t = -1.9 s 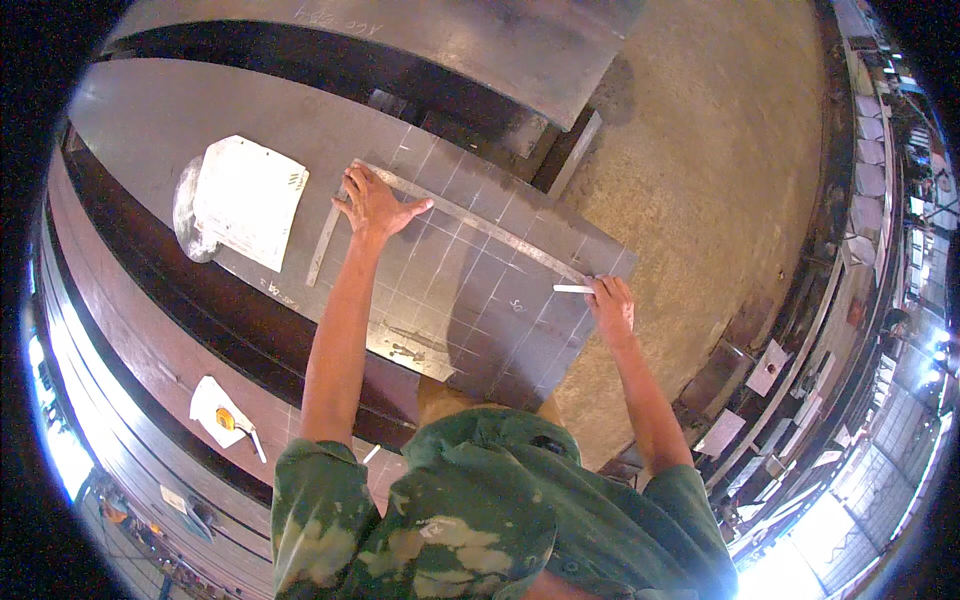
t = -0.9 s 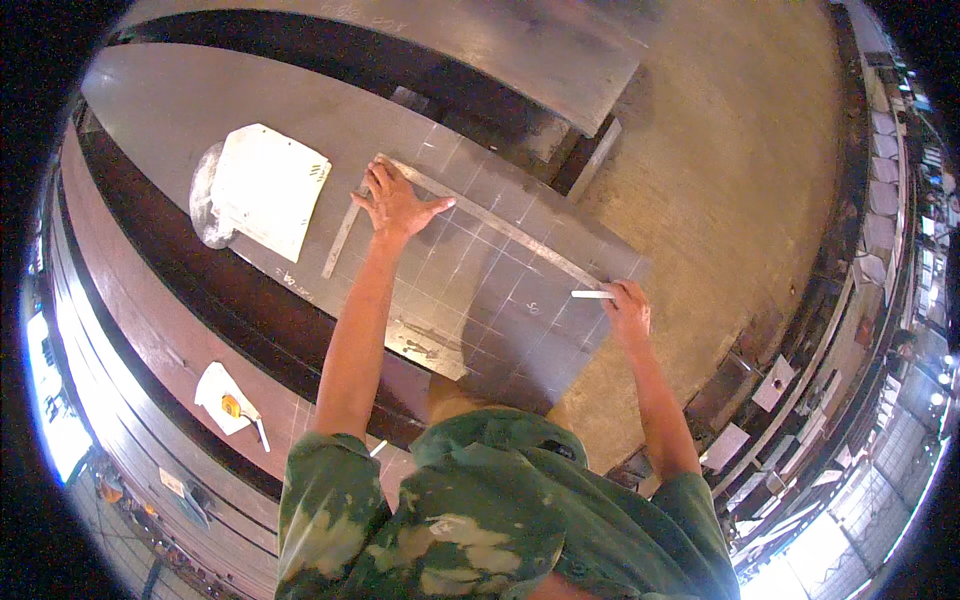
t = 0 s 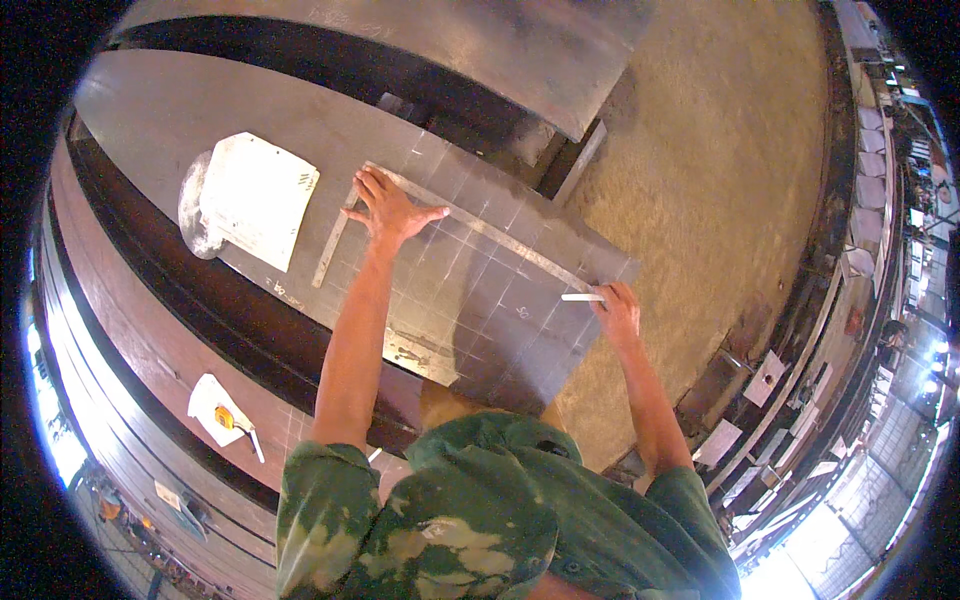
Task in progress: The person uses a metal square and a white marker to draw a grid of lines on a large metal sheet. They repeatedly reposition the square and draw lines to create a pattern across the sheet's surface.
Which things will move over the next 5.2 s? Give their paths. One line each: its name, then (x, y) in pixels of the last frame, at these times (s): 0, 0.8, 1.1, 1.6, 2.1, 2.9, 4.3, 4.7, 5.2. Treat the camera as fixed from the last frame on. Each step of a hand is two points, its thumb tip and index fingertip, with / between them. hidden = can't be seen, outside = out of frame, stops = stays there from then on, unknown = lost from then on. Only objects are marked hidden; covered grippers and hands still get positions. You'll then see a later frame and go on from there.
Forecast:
L-shaped metal square: (459, 214) (428, 194) (416, 188) (438, 200) (461, 213) (459, 212) (464, 186) stops
flat white chalk marker: (582, 297) (415, 167) (400, 169) (421, 184) (511, 230) (576, 254) (588, 270) stops
right hand: (594, 302)/(597, 288) (437, 172)/(434, 161) (424, 178)/(415, 166) (447, 199)/(437, 187) (537, 241)/(525, 234) (601, 271)/(596, 253) (593, 280)/(601, 260) stops

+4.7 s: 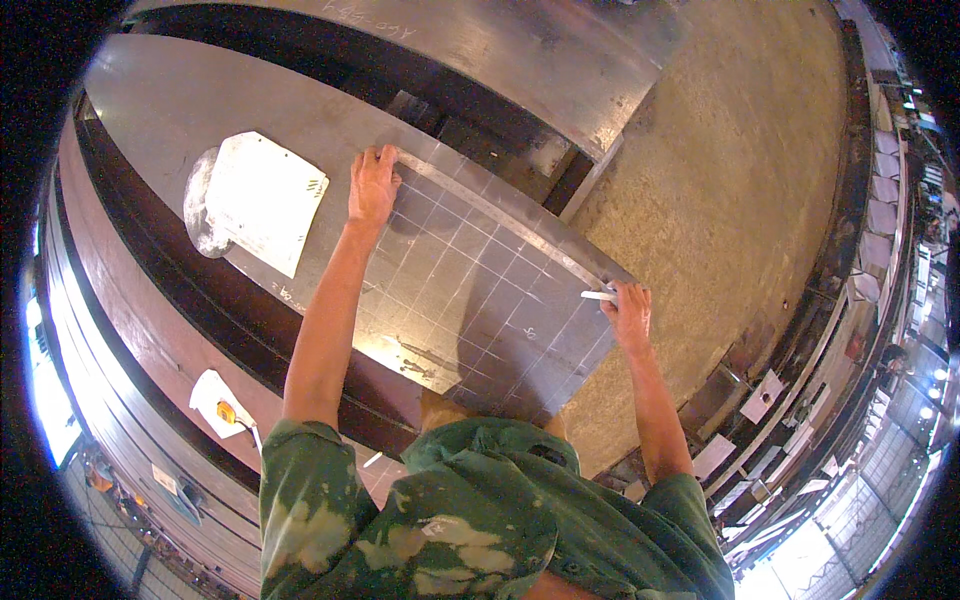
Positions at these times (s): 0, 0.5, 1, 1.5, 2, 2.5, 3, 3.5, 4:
left hand: (392, 174)/(393, 153) (385, 177)/(395, 157) (385, 178)/(395, 158) (391, 178)/(397, 156) (391, 177)/(396, 154) (391, 178)/(396, 154) (459, 196)/(399, 151) unknown

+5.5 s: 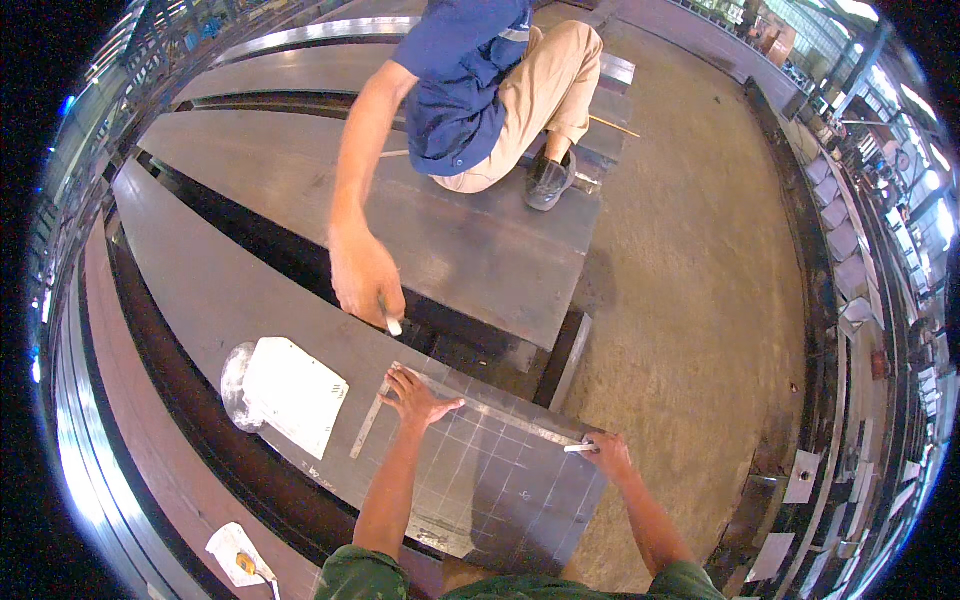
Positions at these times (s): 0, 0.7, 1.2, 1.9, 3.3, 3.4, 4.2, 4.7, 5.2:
L-shaped metal square: (474, 405) (468, 397) (464, 391) (442, 385) (486, 402) (487, 405) (470, 396) (284, 527) outside
flat white chalk marker: (579, 447) (579, 409) (449, 373) (423, 368) (587, 432) (586, 422) (644, 441) (579, 435) (465, 541)
right hand: (582, 453)/(586, 441) (586, 428)/(597, 417) (473, 386)/(464, 372) (441, 377)/(434, 369) (598, 430)/(589, 423) (608, 427)/(597, 416) (656, 450)/(654, 441) (593, 448)/(594, 442) (460, 550)/(463, 539)

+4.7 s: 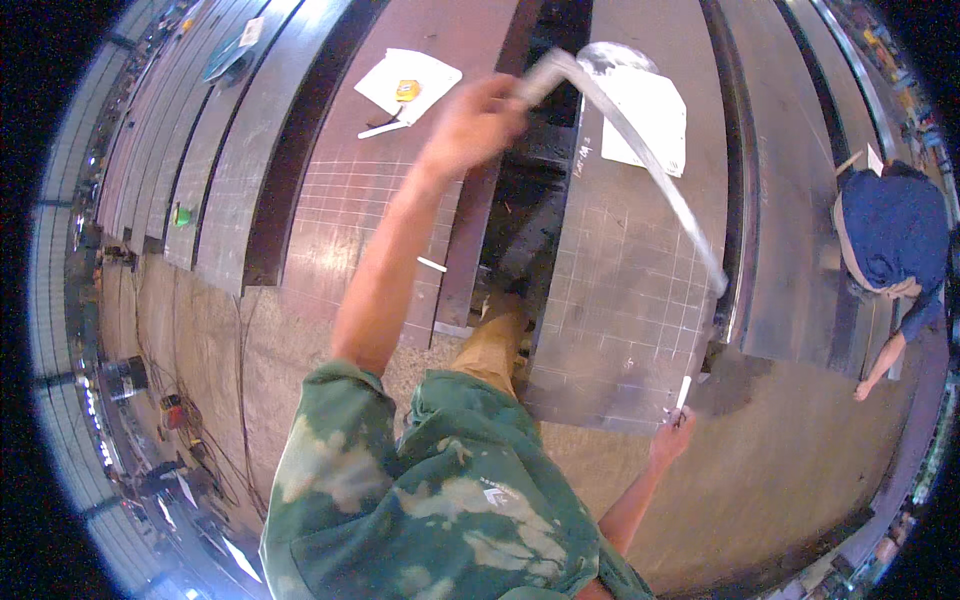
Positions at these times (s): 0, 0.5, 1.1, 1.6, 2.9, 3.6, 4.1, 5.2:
L-shaped metal square: (630, 135) (261, 150) (233, 195) (230, 215) (431, 188) (446, 199) (441, 233) (438, 234)
flat white chalk marker: (682, 394) (582, 320) (434, 257) (445, 262) (703, 417) (727, 369) (614, 259) (520, 235)
white cigarette: (432, 264) (432, 264) (428, 264) (389, 265) (610, 532) (637, 500) (603, 372) (576, 265)
left hand: (518, 117)/(519, 100) (227, 239)/(226, 230) (191, 300)/(191, 293) (197, 307)/(196, 298) (418, 224)/(415, 205) (436, 227)/(429, 228) (434, 277)/(426, 282) (435, 268)/(428, 273)
right hand: (673, 411)/(677, 409) (571, 317)/(582, 316) (438, 271)/(444, 256) (418, 277)/(407, 268) (681, 399)/(673, 376) (701, 357)/(695, 340) (587, 259)/(580, 253) (519, 241)/(517, 238)

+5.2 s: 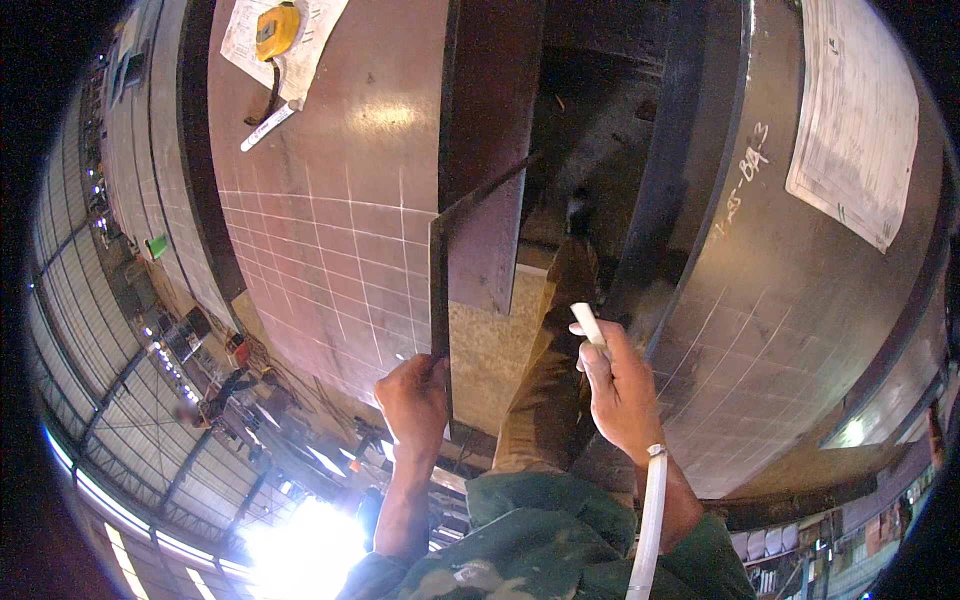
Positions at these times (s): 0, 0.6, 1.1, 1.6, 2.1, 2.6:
flat white chalk marker: (588, 324) (515, 228) (466, 214) (500, 194) (522, 190) (526, 188)
white cigarette: (651, 522) (623, 530) (600, 528) (609, 524) (588, 461) (656, 467)
left hand: (441, 363)/(432, 372) (440, 363)/(431, 372) (440, 362)/(431, 371) (442, 364)/(435, 368) (460, 357)/(462, 347) (463, 355)/(461, 346)
right hand: (583, 350)/(582, 325) (546, 255)/(538, 227) (503, 226)/(494, 208) (531, 211)/(525, 198) (542, 199)/(540, 179) (543, 201)/(545, 189)

